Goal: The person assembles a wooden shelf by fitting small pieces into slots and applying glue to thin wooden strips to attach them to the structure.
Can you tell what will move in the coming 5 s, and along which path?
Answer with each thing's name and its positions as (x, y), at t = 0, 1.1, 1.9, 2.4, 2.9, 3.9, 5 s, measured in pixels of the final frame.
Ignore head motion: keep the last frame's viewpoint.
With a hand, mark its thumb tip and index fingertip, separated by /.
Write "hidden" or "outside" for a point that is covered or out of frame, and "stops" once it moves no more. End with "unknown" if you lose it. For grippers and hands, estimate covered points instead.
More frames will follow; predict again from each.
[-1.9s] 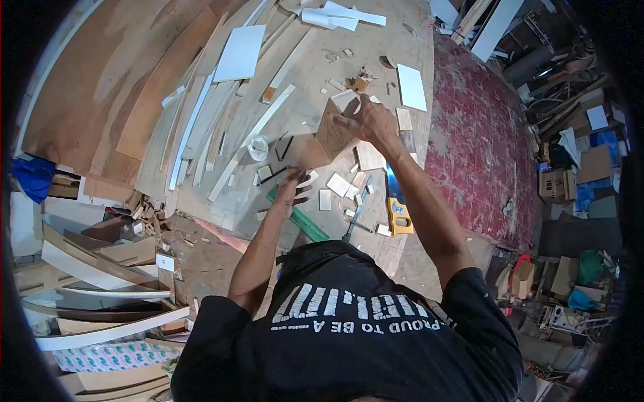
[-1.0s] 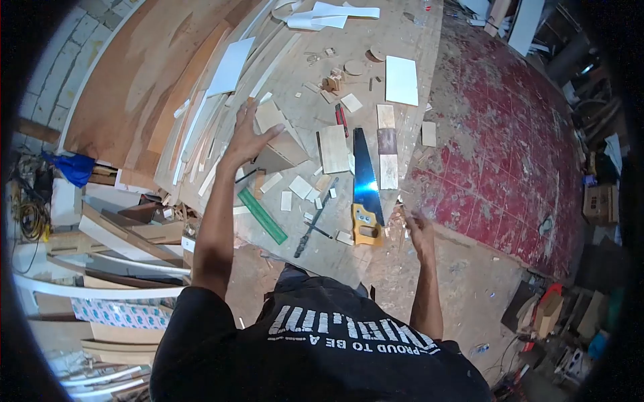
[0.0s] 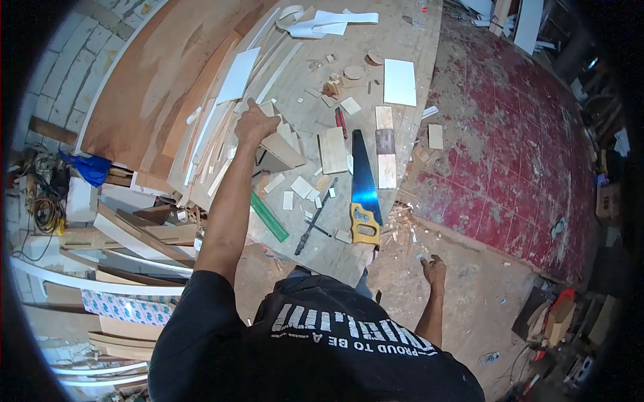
small wooden shelf with four compartments: (280, 139) (280, 139) (280, 139) (271, 122) (269, 122) (266, 121) (260, 122)
left hand: (276, 121)/(249, 102) (249, 117)/(263, 86) (231, 100)/(236, 100) (243, 108)/(248, 108) (241, 109)/(248, 108) (241, 108)/(248, 109) (243, 108)/(246, 100)
right hand: (422, 260)/(433, 255) (365, 286)/(381, 287) (361, 226)/(371, 227) (273, 105)/(284, 103) (272, 106)/(282, 108) (271, 106)/(280, 112) (269, 106)/(281, 93)

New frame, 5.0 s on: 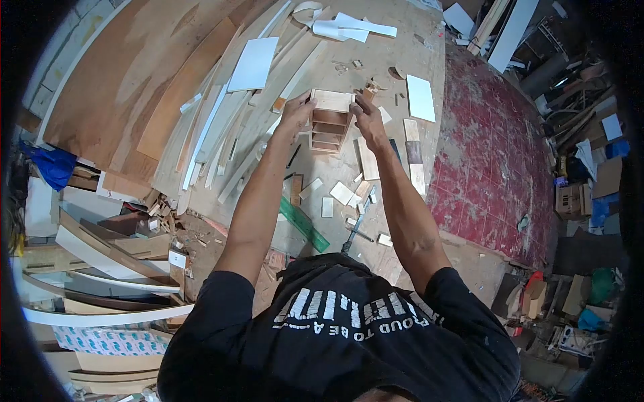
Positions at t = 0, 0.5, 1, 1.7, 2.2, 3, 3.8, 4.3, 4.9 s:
small wooden shelf with four compartments: (329, 121) (329, 121) (330, 122) (330, 120) (332, 121) (333, 122) (338, 120) (361, 138) (359, 146)
left hand: (317, 101)/(311, 91) (315, 99)/(310, 91) (317, 116)/(320, 82) (316, 115)/(323, 88) (317, 121)/(323, 92) (317, 124)/(320, 92) (322, 116)/(323, 93) (347, 87)/(349, 89) (341, 116)/(332, 105)
right hand: (352, 106)/(357, 95) (352, 102)/(356, 91) (362, 124)/(367, 97) (348, 121)/(354, 92) (350, 117)/(352, 94) (352, 118)/(352, 95) (360, 110)/(361, 83) (399, 83)/(401, 75) (385, 89)/(380, 83)

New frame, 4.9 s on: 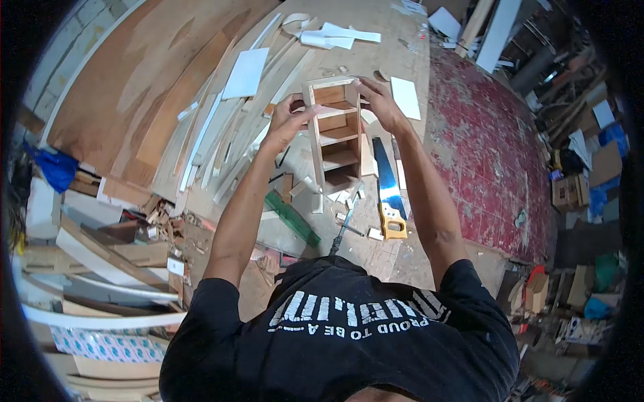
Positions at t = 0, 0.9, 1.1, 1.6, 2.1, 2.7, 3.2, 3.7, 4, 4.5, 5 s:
small wooden shelf with four compartments: (336, 134) (329, 135) (331, 133) (341, 135) (339, 135) (336, 136) (332, 136) (323, 133) (322, 132) (321, 165) (317, 177)
left hand: (318, 107)/(311, 100) (332, 151)/(305, 135) (336, 151)/(306, 130) (333, 135)/(313, 112) (342, 142)/(317, 116) (340, 147)/(309, 123) (337, 149)/(306, 128) (331, 149)/(308, 138) (303, 132)/(295, 127) (274, 169)/(288, 163) (272, 178)/(289, 166)
right hand: (357, 81)/(354, 79) (335, 110)/(327, 108) (341, 105)/(333, 100) (421, 142)/(411, 141) (423, 181)/(417, 178) (420, 186)/(415, 182) (419, 196)/(415, 193) (422, 201)/(419, 197) (417, 190)/(415, 181) (393, 148)/(377, 139) (369, 170)/(365, 154)

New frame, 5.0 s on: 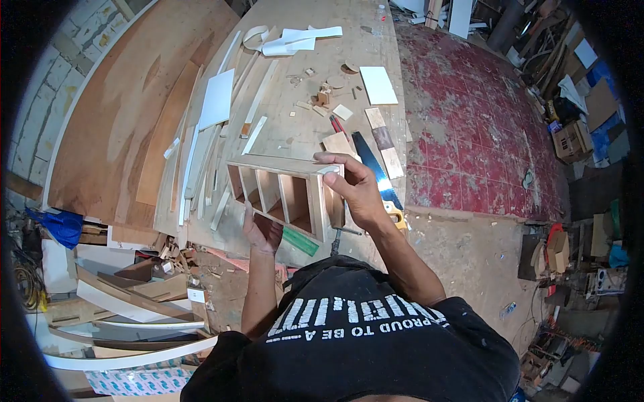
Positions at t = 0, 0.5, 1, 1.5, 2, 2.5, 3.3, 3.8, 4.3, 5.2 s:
small wooden shelf with four compartments: (283, 193) (292, 201) (297, 208) (296, 204) (291, 203) (302, 200) (265, 196) (271, 181) (277, 172) (251, 168)
left hand: (245, 202)/(262, 186) (251, 204)/(268, 187) (256, 211)/(275, 194) (258, 210)/(278, 194) (253, 209)/(277, 192) (259, 201)/(278, 191) (240, 190)/(262, 178) (242, 183)/(262, 168) (244, 181)/(266, 166) (212, 192)/(218, 171)
right hand: (324, 177)/(320, 161) (344, 198)/(335, 180) (348, 206)/(340, 190) (347, 200)/(340, 179) (341, 200)/(334, 181) (348, 196)/(342, 180) (300, 206)/(298, 177) (317, 178)/(303, 157) (294, 180)/(341, 135) (320, 197)/(329, 166)

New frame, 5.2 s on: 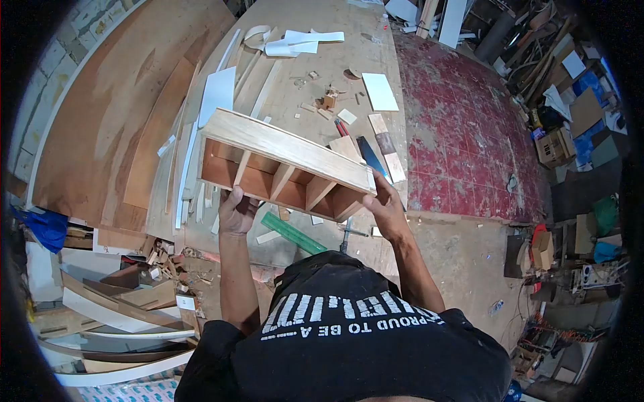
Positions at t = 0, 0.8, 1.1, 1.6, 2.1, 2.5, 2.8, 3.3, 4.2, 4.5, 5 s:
small wooden shelf with four compartments: (285, 166) (287, 172) (290, 152) (322, 162) (314, 148) (309, 149) (311, 150) (306, 147) (305, 145) (307, 148) (301, 154)
left hand: (237, 191)/(241, 169) (267, 199)/(255, 170) (274, 166)/(267, 147) (283, 154)/(293, 159) (293, 163)/(317, 166) (301, 179)/(305, 187) (314, 185)/(295, 173) (311, 177)/(294, 168) (307, 169)/(292, 159) (305, 176)/(290, 159) (301, 177)/(280, 156)
right hand: (361, 196)/(363, 168) (366, 187)/(362, 185) (379, 191)/(373, 192) (373, 166)/(361, 164) (325, 113)/(328, 130) (314, 111)/(319, 124) (321, 113)/(320, 130) (331, 121)/(326, 135) (304, 163)/(333, 124) (305, 172)/(334, 132) (303, 183)/(329, 152)

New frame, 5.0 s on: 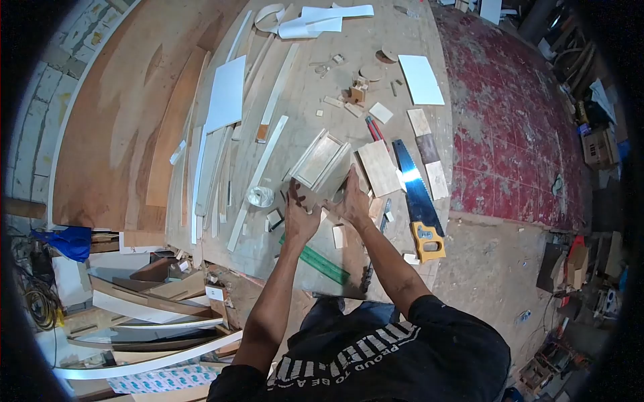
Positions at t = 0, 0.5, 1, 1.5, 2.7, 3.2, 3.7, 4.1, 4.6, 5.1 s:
left hand: (318, 205)/(292, 178) (327, 198)/(305, 174) (327, 198)/(307, 177) (324, 200)/(305, 175) (316, 204)/(288, 175) (323, 195)/(301, 176) (323, 196)/(299, 173) (322, 196)/(296, 172) (328, 196)/(300, 177) (328, 195)/(302, 178)
right hand: (323, 205)/(357, 165) (326, 201)/(356, 166) (326, 203)/(358, 165) (322, 195)/(358, 146) (320, 201)/(357, 158) (324, 202)/(358, 164) (322, 202)/(358, 166) (324, 203)/(357, 167) (346, 184)/(340, 146) (340, 181)/(341, 166)

